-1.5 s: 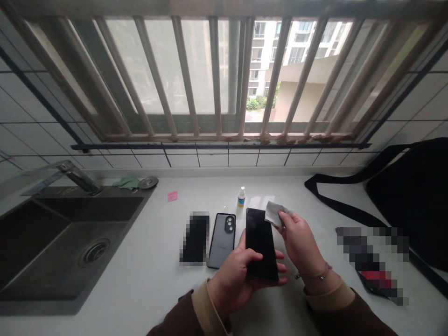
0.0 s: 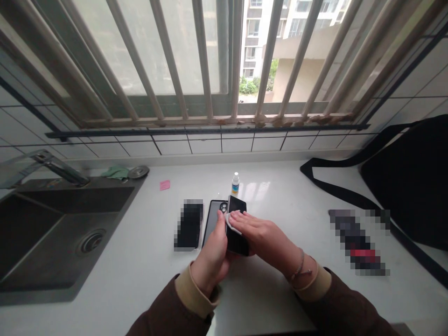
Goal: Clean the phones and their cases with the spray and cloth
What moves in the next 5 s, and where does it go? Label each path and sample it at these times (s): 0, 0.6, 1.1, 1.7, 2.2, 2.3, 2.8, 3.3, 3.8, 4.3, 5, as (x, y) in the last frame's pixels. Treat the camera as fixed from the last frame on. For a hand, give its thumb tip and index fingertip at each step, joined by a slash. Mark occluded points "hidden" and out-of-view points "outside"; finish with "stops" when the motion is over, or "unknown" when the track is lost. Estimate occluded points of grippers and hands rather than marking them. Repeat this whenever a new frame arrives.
dark gray phone with barcode sticker: (237, 227) (241, 244) (225, 223) (239, 232) (217, 212) (220, 212) (245, 252) (241, 233) (242, 238) (235, 234) (239, 242)
small gray cleaning cloth: (232, 222) (244, 208) (222, 244) (246, 207) (231, 238) (230, 227) (249, 210) (260, 200) (255, 202) (242, 222) (245, 211)
left hand: (223, 211)/(242, 213) (230, 215)/(252, 222) (211, 206)/(233, 204) (231, 214)/(250, 223) (211, 207)/(223, 203) (213, 207)/(224, 203) (240, 224)/(256, 245) (229, 213)/(251, 227) (246, 223)/(248, 230) (237, 219)/(241, 220) (246, 232)/(254, 221)
right hand: (244, 231)/(228, 222) (254, 219)/(238, 206) (239, 248)/(217, 251) (256, 217)/(240, 205) (243, 237)/(225, 237) (246, 231)/(227, 228) (258, 214)/(244, 204) (262, 201)/(255, 200) (254, 208)/(248, 201) (245, 227)/(231, 213) (255, 222)/(243, 205)

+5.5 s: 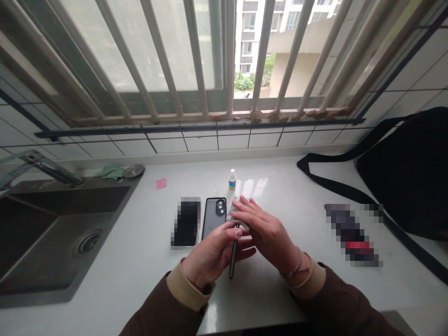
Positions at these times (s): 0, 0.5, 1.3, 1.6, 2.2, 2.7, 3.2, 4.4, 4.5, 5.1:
dark gray phone with barcode sticker: (234, 243) (233, 237) (226, 227) (221, 224) (227, 233) (229, 235) (218, 217) (215, 219) (213, 217) (209, 217)
small gray cleaning cloth: (237, 216) (250, 201) (245, 209) (242, 212) (239, 207) (232, 217) (228, 229) (226, 236) (226, 233) (231, 227)
left hand: (244, 231)/(250, 220) (234, 220)/(249, 226) (219, 210)/(229, 205) (213, 208)/(229, 210) (222, 211)/(239, 216) (227, 212)/(235, 207) (219, 207)/(219, 203) (206, 204)/(219, 209) (204, 203)/(219, 208) (200, 205)/(208, 205)
right hand: (246, 223)/(231, 213) (254, 206)/(243, 197) (243, 210)/(238, 214) (240, 215)/(236, 224) (248, 217)/(235, 204) (243, 226)/(225, 216) (242, 235)/(224, 226) (242, 247)/(226, 236) (243, 245)/(226, 235) (244, 234)/(229, 222)

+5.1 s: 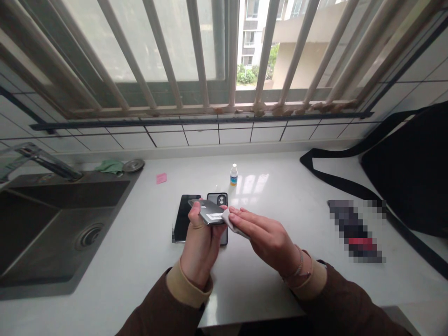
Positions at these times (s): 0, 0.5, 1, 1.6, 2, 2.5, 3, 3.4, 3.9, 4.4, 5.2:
dark gray phone with barcode sticker: (210, 212) (206, 219) (197, 203) (204, 206) (201, 205) (215, 208) (217, 212) (218, 213) (235, 222) (240, 216) (239, 220)
small gray cleaning cloth: (233, 222) (238, 213) (244, 208) (229, 222) (240, 208) (263, 197) (252, 184) (254, 187) stops
black-rimmed translucent phone case: (219, 203) (219, 203) (219, 203) (219, 203) (219, 203) (219, 203) (219, 203) (219, 203) (219, 203) (215, 218) (223, 224)
left hand: (200, 200)/(209, 200) (239, 228)/(175, 204) (215, 205)/(170, 188) (200, 198)/(199, 198) (192, 193)/(203, 199) (226, 207)/(206, 193) (228, 212)/(207, 197) (229, 213)/(207, 195) (244, 218)/(223, 202) (208, 215)/(204, 220) (217, 218)/(217, 223)
right hand: (245, 229)/(231, 217) (238, 214)/(229, 214) (247, 209)/(240, 206) (243, 236)/(229, 223) (246, 212)/(236, 199) (264, 195)/(263, 186) (253, 188)/(259, 176) (250, 192)/(247, 183) (239, 200)/(242, 213) (247, 197)/(244, 205) (245, 199)/(243, 209)

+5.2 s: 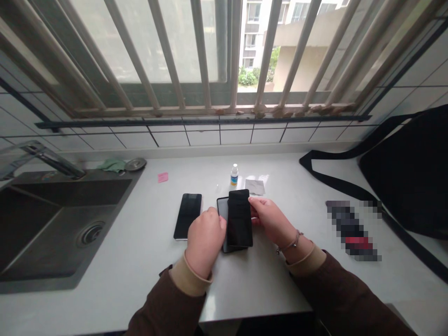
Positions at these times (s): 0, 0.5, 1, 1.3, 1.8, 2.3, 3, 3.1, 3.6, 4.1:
dark gray phone with barcode sticker: (239, 218) (242, 219) (240, 217) (241, 218) (251, 231) (247, 245) (230, 212) (223, 201) (231, 203) (235, 201)
black-rimmed translucent phone case: (225, 221) (227, 209) (237, 219) (240, 220) (251, 233) (246, 246) (231, 214) (223, 203) (231, 204) (235, 202)
left hand: (218, 216)/(217, 221) (231, 211)/(229, 221) (233, 208)/(233, 216) (234, 208)/(234, 216) (245, 220)/(244, 223) (234, 205)/(235, 219) (205, 193)/(209, 203) (197, 191)/(201, 200) (203, 194)/(206, 201) (209, 196)/(218, 199)
right hand: (246, 199)/(243, 208) (245, 199)/(240, 207) (247, 198)/(241, 206) (249, 195)/(255, 206) (255, 190)/(253, 213) (244, 200)/(245, 222) (251, 195)/(246, 224) (254, 193)/(247, 221) (258, 190)/(257, 217) (262, 189)/(255, 204)

